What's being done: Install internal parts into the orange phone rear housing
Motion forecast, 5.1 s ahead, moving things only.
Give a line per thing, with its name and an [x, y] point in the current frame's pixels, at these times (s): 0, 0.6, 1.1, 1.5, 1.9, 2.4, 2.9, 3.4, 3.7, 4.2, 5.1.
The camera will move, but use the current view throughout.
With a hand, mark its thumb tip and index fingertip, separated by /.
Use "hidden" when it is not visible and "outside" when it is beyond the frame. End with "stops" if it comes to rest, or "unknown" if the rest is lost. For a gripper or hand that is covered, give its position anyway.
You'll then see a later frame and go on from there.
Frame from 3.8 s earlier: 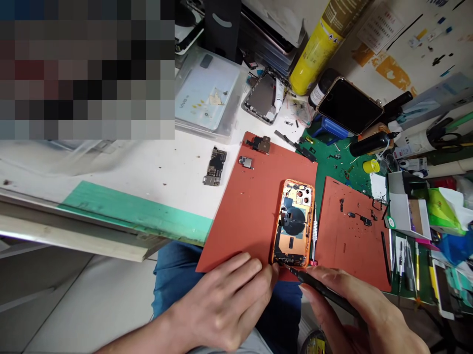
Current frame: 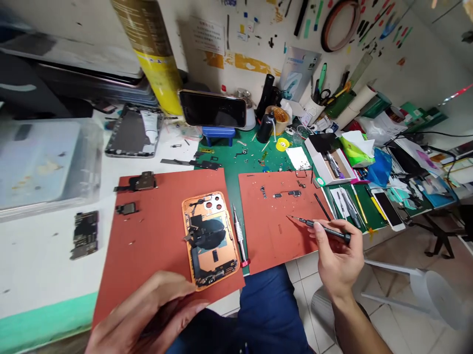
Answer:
black precision screwdriver: [324, 228] [253, 267] [262, 272] [259, 280] [258, 280] [254, 283] [260, 290] [253, 288] [248, 286] [235, 290] [219, 298]
right hand: [316, 228]/[331, 224] [249, 265]/[265, 247] [253, 274]/[272, 252] [249, 281]/[266, 267] [250, 286]/[261, 269] [252, 289]/[257, 272] [259, 296]/[252, 280] [253, 293]/[241, 281] [248, 290]/[234, 276] [234, 292]/[218, 283] [226, 301]/[207, 294]

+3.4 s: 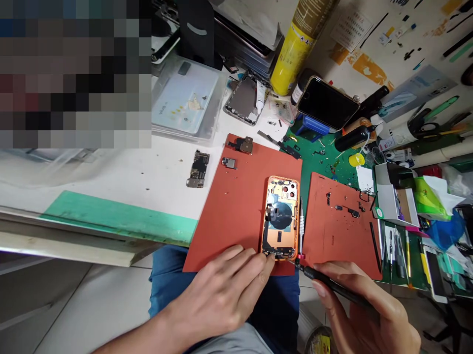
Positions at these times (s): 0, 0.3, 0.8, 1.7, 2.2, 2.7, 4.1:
black precision screwdriver: [333, 284] [330, 281] [323, 279] [303, 277] [297, 275] [299, 275] [325, 287]
left hand: [256, 276]/[275, 259] [258, 270]/[278, 259] [258, 272]/[276, 260] [262, 272]/[268, 273] [261, 271]/[268, 271] [261, 270]/[266, 272] [245, 287]/[267, 273]
right hand: [319, 287]/[333, 274] [316, 281]/[329, 267] [309, 278]/[317, 266] [304, 282]/[297, 269] [305, 276]/[294, 276] [302, 277]/[294, 281] [319, 278]/[316, 288]

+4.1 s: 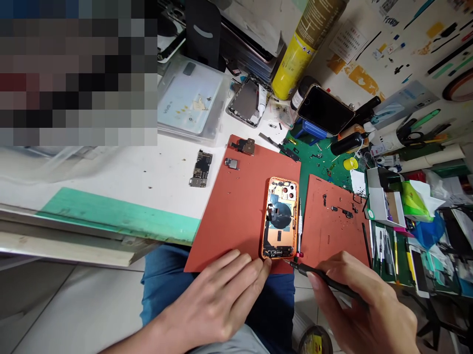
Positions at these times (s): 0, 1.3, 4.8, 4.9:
black precision screwdriver: [325, 280] [293, 271] hidden hidden
left hand: [248, 285]/[267, 270] [252, 278]/[259, 282] [303, 259]/[272, 234] [301, 255]/[270, 231]
right hand: [319, 272]/[317, 282] [294, 276]/[287, 287] [413, 278]/[417, 273] [420, 284]/[412, 274]

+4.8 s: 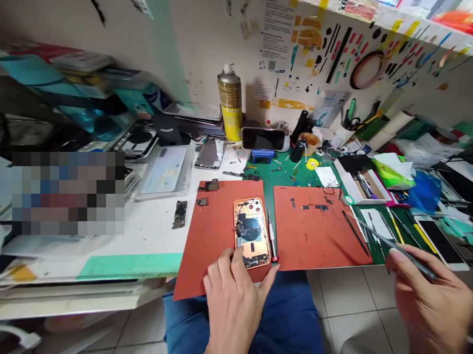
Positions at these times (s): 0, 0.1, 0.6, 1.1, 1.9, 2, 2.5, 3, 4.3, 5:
orange phone rear housing: [251, 232] [252, 233] [249, 231] [244, 232] [235, 234] stops
gray tapered screwdriver: [403, 256] [383, 249] [348, 240] [314, 246] [287, 251] [283, 250] [279, 250] stops
left hand: [274, 263]/[241, 248] [274, 259]/[240, 246] [263, 261]/[235, 244] unknown
right hand: [391, 249]/[401, 243] [381, 251]/[385, 245] [339, 239]/[362, 233] [308, 247]/[312, 251] [286, 245]/[299, 241] [280, 245]/[293, 241] [275, 246]/[288, 240] [274, 247]/[287, 241] [272, 252]/[288, 245] [273, 252]/[288, 245]

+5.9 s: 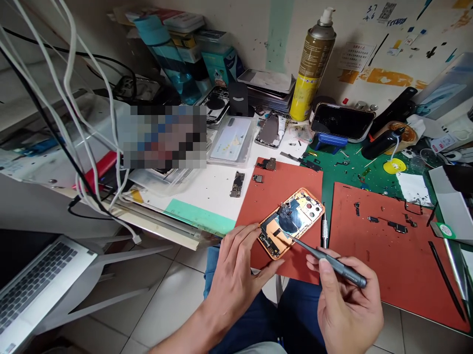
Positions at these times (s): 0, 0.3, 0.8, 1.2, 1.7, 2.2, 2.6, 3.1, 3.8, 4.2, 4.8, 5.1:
gray tapered screwdriver: [331, 263] [318, 267] [303, 266] [301, 264] [300, 264] [300, 264] [299, 263] [299, 263] [296, 265] stops
right hand: [323, 263]/[340, 262] [305, 266]/[325, 265] [289, 265]/[308, 260] [287, 264]/[305, 256] [286, 263]/[303, 255] [288, 260]/[303, 255] [288, 260]/[302, 256] [286, 261]/[300, 256] [287, 255]/[300, 256] [292, 259]/[295, 256] stops

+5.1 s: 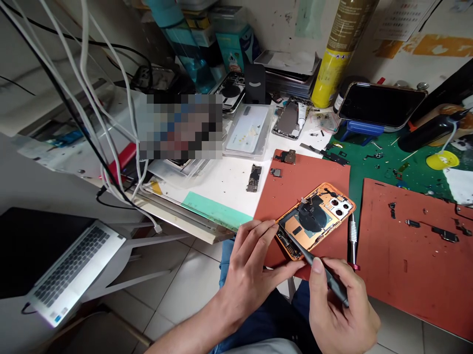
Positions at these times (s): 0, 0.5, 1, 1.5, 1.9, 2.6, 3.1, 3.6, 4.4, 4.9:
gray tapered screwdriver: [319, 269] [320, 267] [316, 269] [316, 269] [316, 267] [316, 266] [315, 267] [316, 268] outside outside
left hand: [300, 256]/[285, 228] [300, 257]/[285, 228] [299, 256]/[285, 227] [299, 258]/[285, 228] [299, 257]/[285, 228] [297, 255]/[284, 229] [296, 254]/[285, 229] [293, 252]/[273, 224] [291, 249]/[280, 224] unknown
right hand: [318, 260]/[324, 259] [313, 262]/[321, 262] [315, 264]/[319, 264] [316, 267]/[318, 263] [315, 266]/[318, 262] [311, 263]/[316, 262] [311, 262]/[315, 263] [312, 261]/[316, 261] outside outside

